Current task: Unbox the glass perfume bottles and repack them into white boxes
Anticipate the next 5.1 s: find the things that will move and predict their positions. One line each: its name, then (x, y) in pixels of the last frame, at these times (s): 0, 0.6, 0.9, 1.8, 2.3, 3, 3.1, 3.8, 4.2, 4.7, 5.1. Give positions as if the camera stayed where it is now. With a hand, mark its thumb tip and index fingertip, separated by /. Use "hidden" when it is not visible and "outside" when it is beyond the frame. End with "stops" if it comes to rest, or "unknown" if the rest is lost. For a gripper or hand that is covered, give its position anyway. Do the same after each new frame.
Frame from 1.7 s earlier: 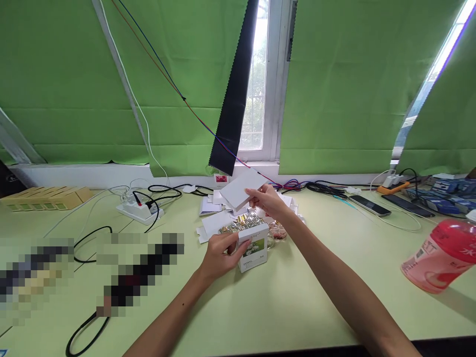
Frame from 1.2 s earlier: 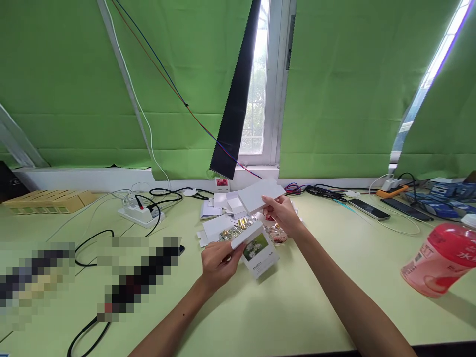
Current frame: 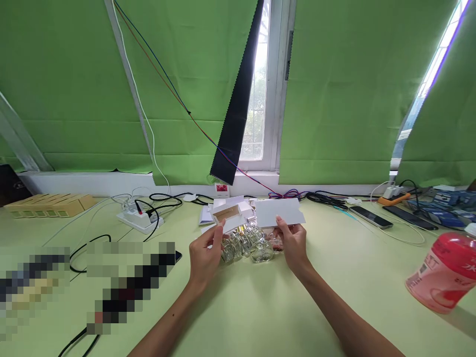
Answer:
plain white inner box: (279, 212) (263, 223) (265, 222) stops
left hand: (223, 228)/(225, 221) (229, 234)/(234, 226) (230, 237)/(239, 231) (235, 242)/(248, 237) (240, 244)/(253, 241) (240, 245)/(251, 247) (240, 245)/(250, 248) (239, 249)/(246, 251) (235, 251)/(238, 254) (212, 240)/(237, 241) (190, 223)/(234, 216)
right hand: (277, 217)/(278, 222) (266, 226)/(265, 228) (266, 225)/(268, 227) (270, 224)/(272, 225) (267, 228)/(270, 227) (267, 227)/(268, 227) (267, 227)/(267, 226) (266, 229)/(265, 225) (266, 228)/(265, 225) stops

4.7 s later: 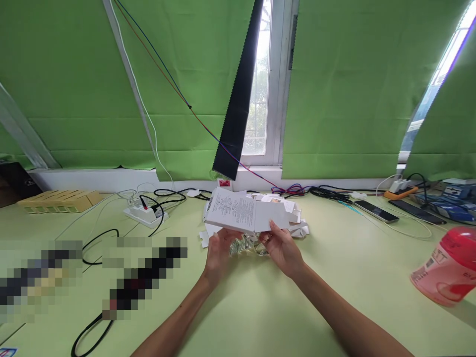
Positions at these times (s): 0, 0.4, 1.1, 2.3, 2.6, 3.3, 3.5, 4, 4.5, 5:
printed white perfume carton: (231, 211) (231, 213) (234, 214) (231, 221) stops
left hand: (215, 234)/(240, 235) (193, 217)/(237, 210) (215, 213)/(222, 204) (227, 219)/(220, 205) stops

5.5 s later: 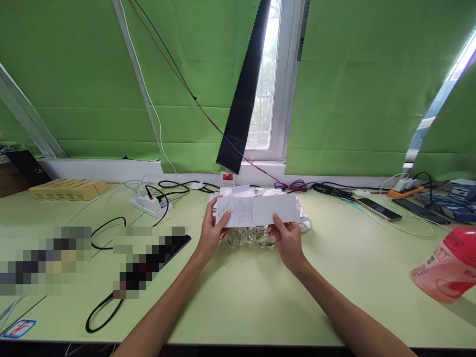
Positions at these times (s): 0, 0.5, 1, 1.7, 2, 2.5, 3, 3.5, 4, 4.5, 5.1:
plain white inner box: (275, 209) (275, 209) (273, 210) (272, 208) (268, 204) (269, 206) (268, 209) (268, 210) (266, 211) (265, 212) hidden
right hand: (274, 214)/(272, 215) (271, 216)/(269, 222) (268, 216)/(265, 222) (277, 213)/(270, 226) (282, 212)/(279, 220) (278, 212)/(279, 223) (274, 214)/(277, 226) (269, 217)/(272, 227) (266, 220)/(271, 228) (264, 221)/(268, 229) (262, 223)/(265, 231)

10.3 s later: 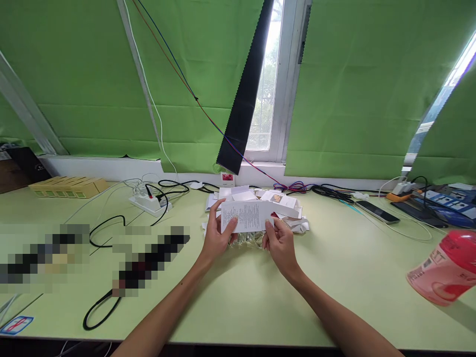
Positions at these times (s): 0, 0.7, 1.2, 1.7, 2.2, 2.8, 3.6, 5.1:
printed white perfume carton: (242, 217) (243, 217) (243, 217) (243, 215) (243, 216) (243, 215) (248, 215) (250, 246)
left hand: (239, 218)/(226, 201) (238, 218)/(226, 201) (239, 218)/(226, 200) (237, 217)/(225, 196) (236, 217)/(225, 196) (235, 217)/(225, 197) (244, 226)/(233, 209) (246, 239)/(249, 235)
right hand: (266, 220)/(263, 228) (266, 221)/(263, 227) (266, 222)/(262, 228) (269, 219)/(266, 227) (267, 222)/(265, 229) (270, 220)/(267, 229) (275, 230)/(272, 221) (261, 235)/(254, 236)

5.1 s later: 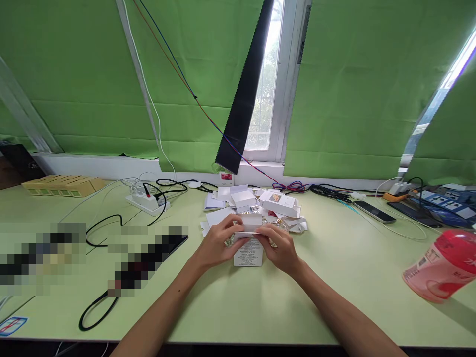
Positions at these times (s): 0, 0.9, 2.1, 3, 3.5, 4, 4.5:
left hand: (245, 238)/(248, 234) (241, 234)/(246, 234) (241, 234)/(251, 230) (245, 234)/(252, 236) (246, 237)/(249, 240) (246, 237)/(250, 238) (237, 231)/(246, 241)
right hand: (259, 235)/(253, 235) (259, 232)/(255, 230) (252, 233)/(264, 226) (252, 234)/(261, 228) (257, 230)/(258, 230) (265, 219)/(259, 230) (265, 218)/(261, 225)

